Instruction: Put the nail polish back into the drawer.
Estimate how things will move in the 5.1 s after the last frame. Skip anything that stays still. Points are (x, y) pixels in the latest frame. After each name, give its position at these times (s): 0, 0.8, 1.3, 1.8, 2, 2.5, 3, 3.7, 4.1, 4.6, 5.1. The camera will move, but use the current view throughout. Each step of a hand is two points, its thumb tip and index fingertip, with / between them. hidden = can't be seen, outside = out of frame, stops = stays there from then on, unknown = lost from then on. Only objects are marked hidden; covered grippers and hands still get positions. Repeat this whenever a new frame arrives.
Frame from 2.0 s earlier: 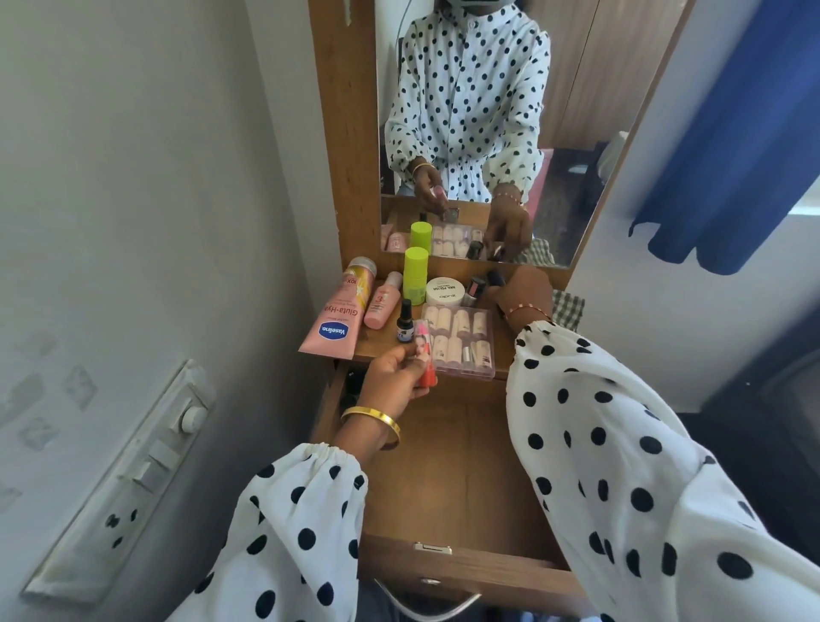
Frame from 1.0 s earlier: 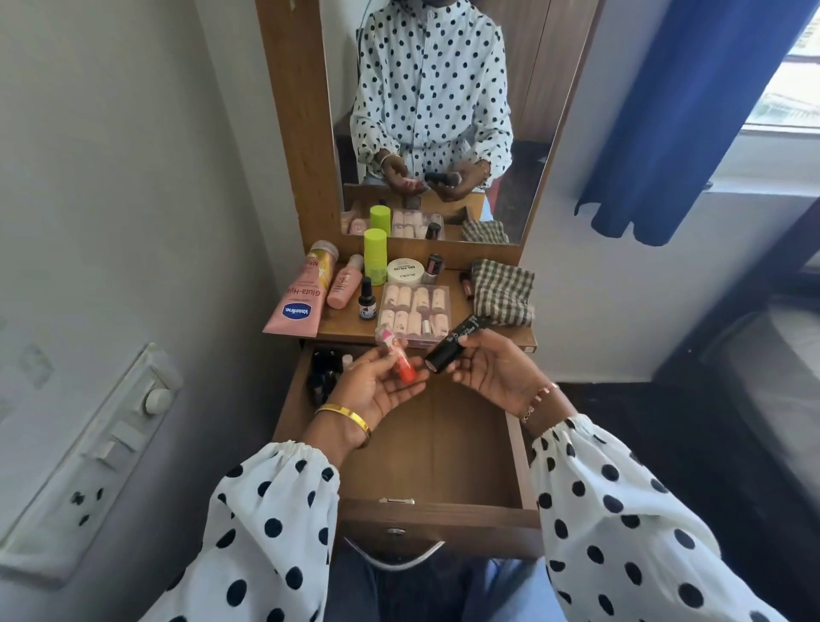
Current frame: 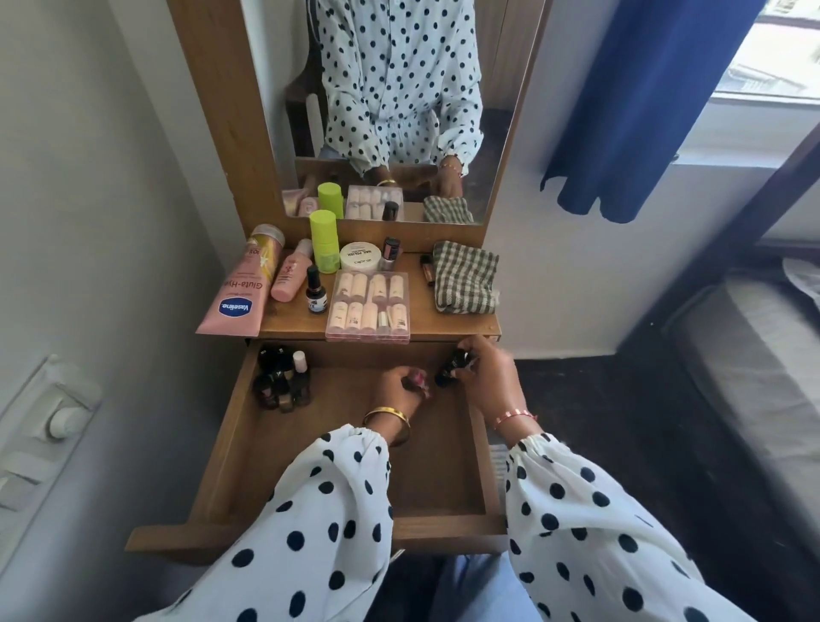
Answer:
pink and red lip balm tube: (418, 382) (431, 367) stops
slim brown lip gloss with black cap: (427, 268) (427, 268) (427, 268) (427, 268) (427, 268) (419, 267) (426, 259) (426, 332) (440, 372) stops
left hand: (426, 390)/(427, 377) (435, 366)/(434, 363) (435, 363)/(434, 362) (432, 343)/(441, 332) (421, 303)/(432, 291) (393, 287)/(402, 278) (389, 291)/(398, 281) (404, 335)/(413, 332) (397, 398)/(406, 391) (394, 400)/(405, 393) (390, 400)/(403, 393)
right hand: (460, 375)/(458, 352) (461, 370)/(459, 365) (458, 364)/(459, 353) (448, 300)/(448, 301) (441, 275)/(439, 271) (429, 263)/(432, 265) (424, 256)/(438, 267) (445, 327)/(442, 318) (450, 377)/(448, 367) (451, 366)/(451, 360) (449, 368)/(447, 367)

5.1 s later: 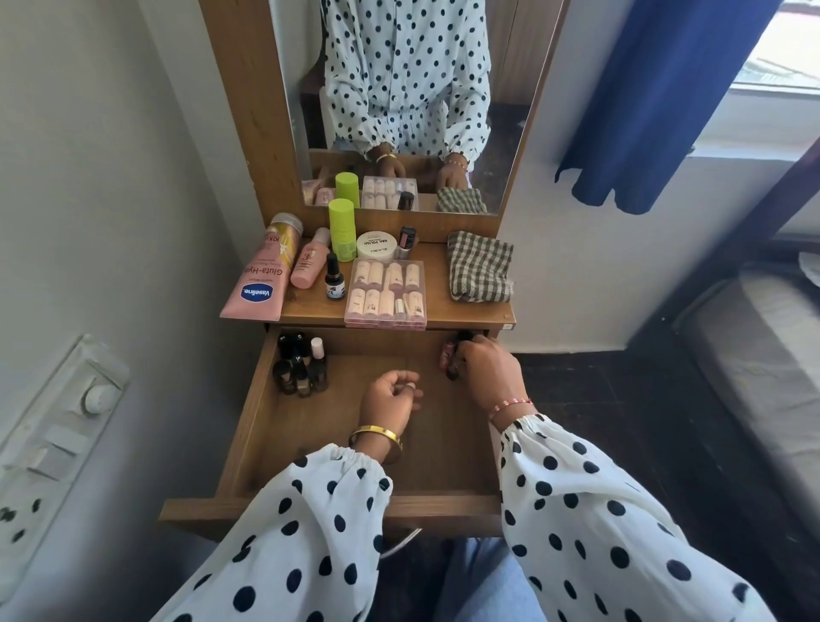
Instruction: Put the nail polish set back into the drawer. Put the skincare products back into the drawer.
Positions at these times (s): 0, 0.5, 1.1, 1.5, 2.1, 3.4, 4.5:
clear box of pink nail polish set: (386, 292) (386, 292) (393, 319) (388, 381) (388, 390) (394, 393) (375, 396)
left hand: (406, 385)/(418, 379) (355, 336)/(362, 336) (357, 333)/(367, 334) (355, 402)/(365, 397) (352, 404)/(356, 406) (362, 410)/(366, 395) (311, 296)/(312, 282)
right hand: (464, 355)/(461, 355) (414, 308)/(410, 328) (423, 341)/(414, 347) (422, 412)/(415, 405) (411, 412)/(414, 413) (416, 412)/(423, 404) (343, 273)/(332, 261)

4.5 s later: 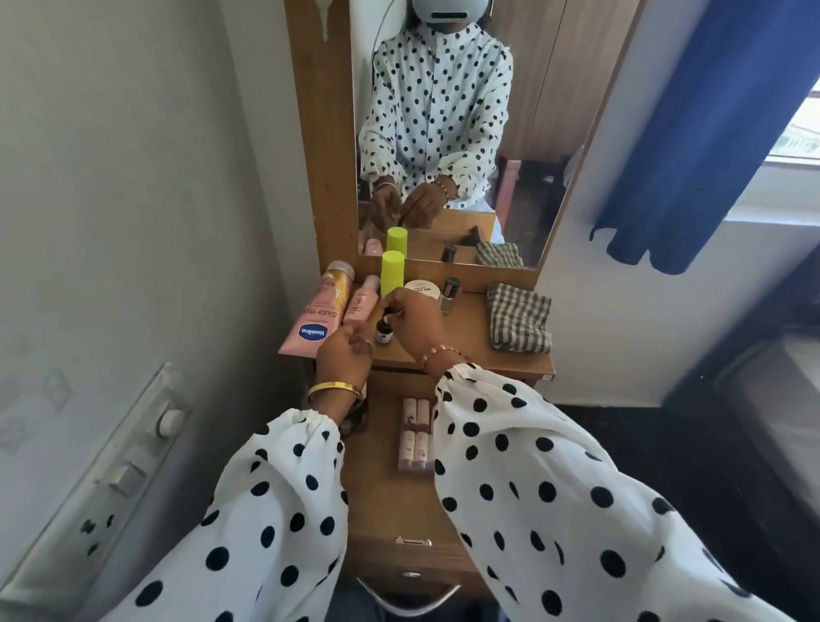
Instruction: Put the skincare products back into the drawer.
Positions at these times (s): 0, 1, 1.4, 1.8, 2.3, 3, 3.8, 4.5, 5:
black nail polish bottle with white label: (384, 327) (399, 337) (394, 361) (341, 409) (339, 415) (380, 437) (506, 473) (509, 481) (509, 481)
clear nail polish bottle with black cap: (448, 295) (451, 297) (432, 333) (392, 409) (373, 402) (374, 405) stops
left hand: (363, 338)/(363, 325) (405, 333)/(393, 322) (398, 358)/(388, 345) (343, 405)/(334, 394) (340, 408)/(327, 397) (386, 431)/(380, 415) (446, 458)/(453, 452) (439, 449)/(451, 444) (313, 352)/(315, 344)
right hand: (393, 318)/(383, 307) (457, 301)/(455, 287) (432, 324)/(439, 313) (395, 408)/(392, 392) (381, 407)/(372, 388) (381, 418)/(374, 407) (510, 458)/(507, 446) (488, 424)/(487, 421) (358, 349)/(358, 350)

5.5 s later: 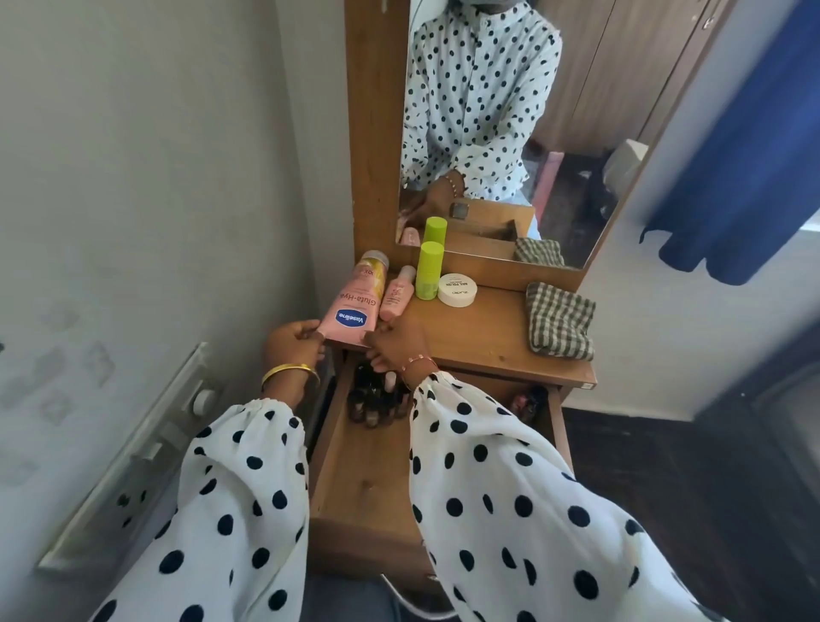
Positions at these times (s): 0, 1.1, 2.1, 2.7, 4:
pink Vaseline lotion tube: (356, 303) (404, 437) (412, 520) (416, 504) (416, 504)
left hand: (319, 334)/(315, 323) (342, 363)/(347, 372) (375, 489)/(382, 476) (383, 444)/(390, 435) (377, 322)/(378, 310)
right hand: (363, 335)/(371, 332) (457, 434)/(453, 437) (445, 493)/(438, 477) (440, 444)/(430, 435) (399, 315)/(415, 298)

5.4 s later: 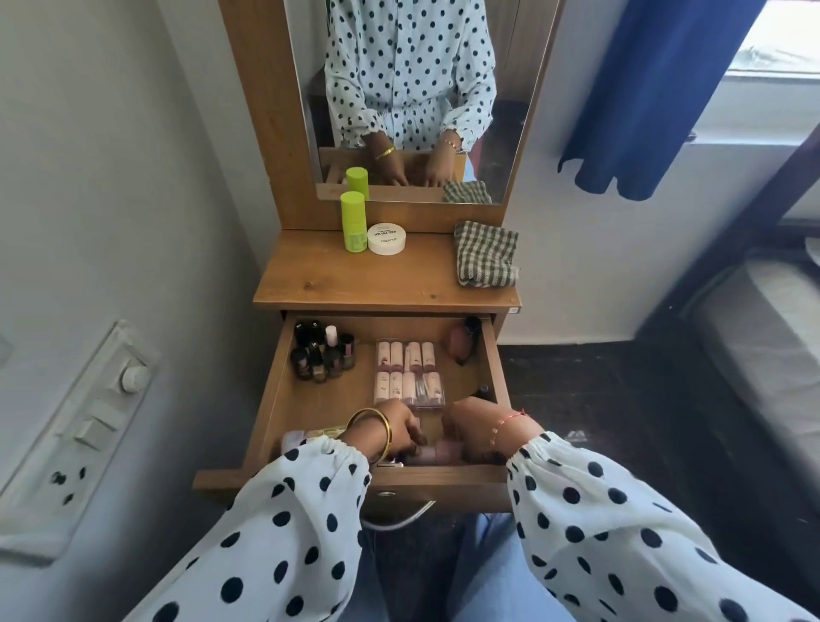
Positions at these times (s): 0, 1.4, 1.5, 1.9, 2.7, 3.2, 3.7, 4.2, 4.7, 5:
lime green bottle: (354, 222) (354, 222) (354, 222) (358, 228) (367, 289) (382, 324) (420, 361) (457, 412) stops
left hand: (417, 449)/(425, 442) (352, 253)/(354, 254) (349, 252)/(353, 253) (339, 267)/(345, 262) (334, 288)/(360, 304) (353, 316)/(379, 331) (367, 363)/(381, 365) (380, 376)/(395, 379) (383, 377)/(395, 380) (384, 370)/(397, 372)
right hand: (461, 451)/(449, 436) (376, 225)/(371, 204) (366, 226)/(357, 187) (362, 224)/(355, 200) (363, 263)/(390, 278) (376, 322)/(386, 308) (417, 363)/(426, 335) (458, 416)/(448, 389) (465, 393)/(469, 381) (426, 347)/(437, 343)

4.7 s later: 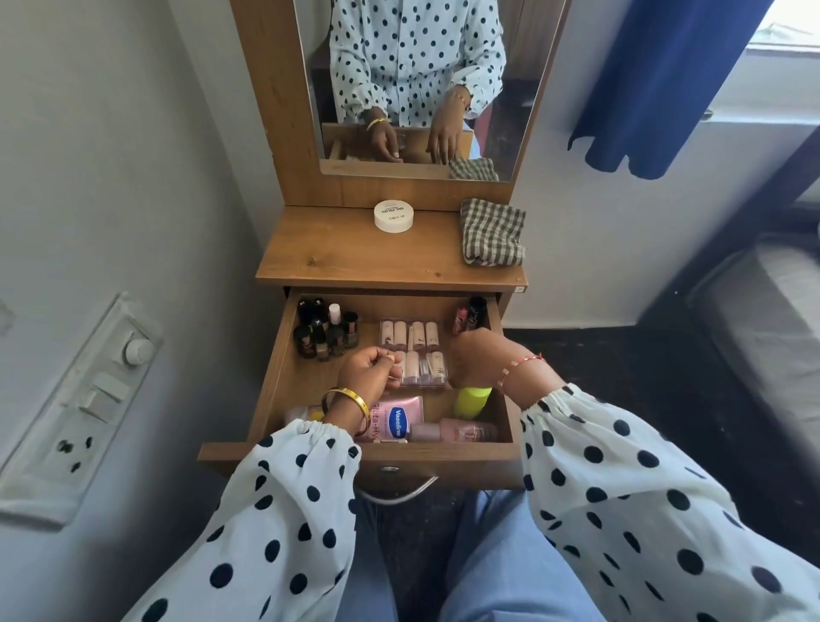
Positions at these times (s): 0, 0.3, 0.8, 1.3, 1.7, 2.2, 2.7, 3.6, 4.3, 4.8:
round white jar: (393, 215) (393, 215) (393, 215) (395, 231) (401, 249) (373, 305) (334, 357) (315, 380) (315, 380) hidden
left hand: (387, 356)/(399, 359) (388, 349)/(401, 351) (361, 248)/(369, 248) (359, 255)/(362, 248) (359, 265)/(370, 261) (358, 305)/(363, 310) (303, 351)/(311, 340) (283, 348)/(291, 338) (285, 346)/(296, 340) (333, 367)/(340, 368)
right hand: (469, 373)/(473, 361) (430, 326)/(442, 322) (402, 247)/(402, 222) (394, 240)/(402, 231) (382, 262)/(400, 234) (358, 329)/(367, 285) (342, 355)/(351, 350) (331, 376)/(339, 375) (360, 330)/(353, 328) (420, 410)/(414, 402)

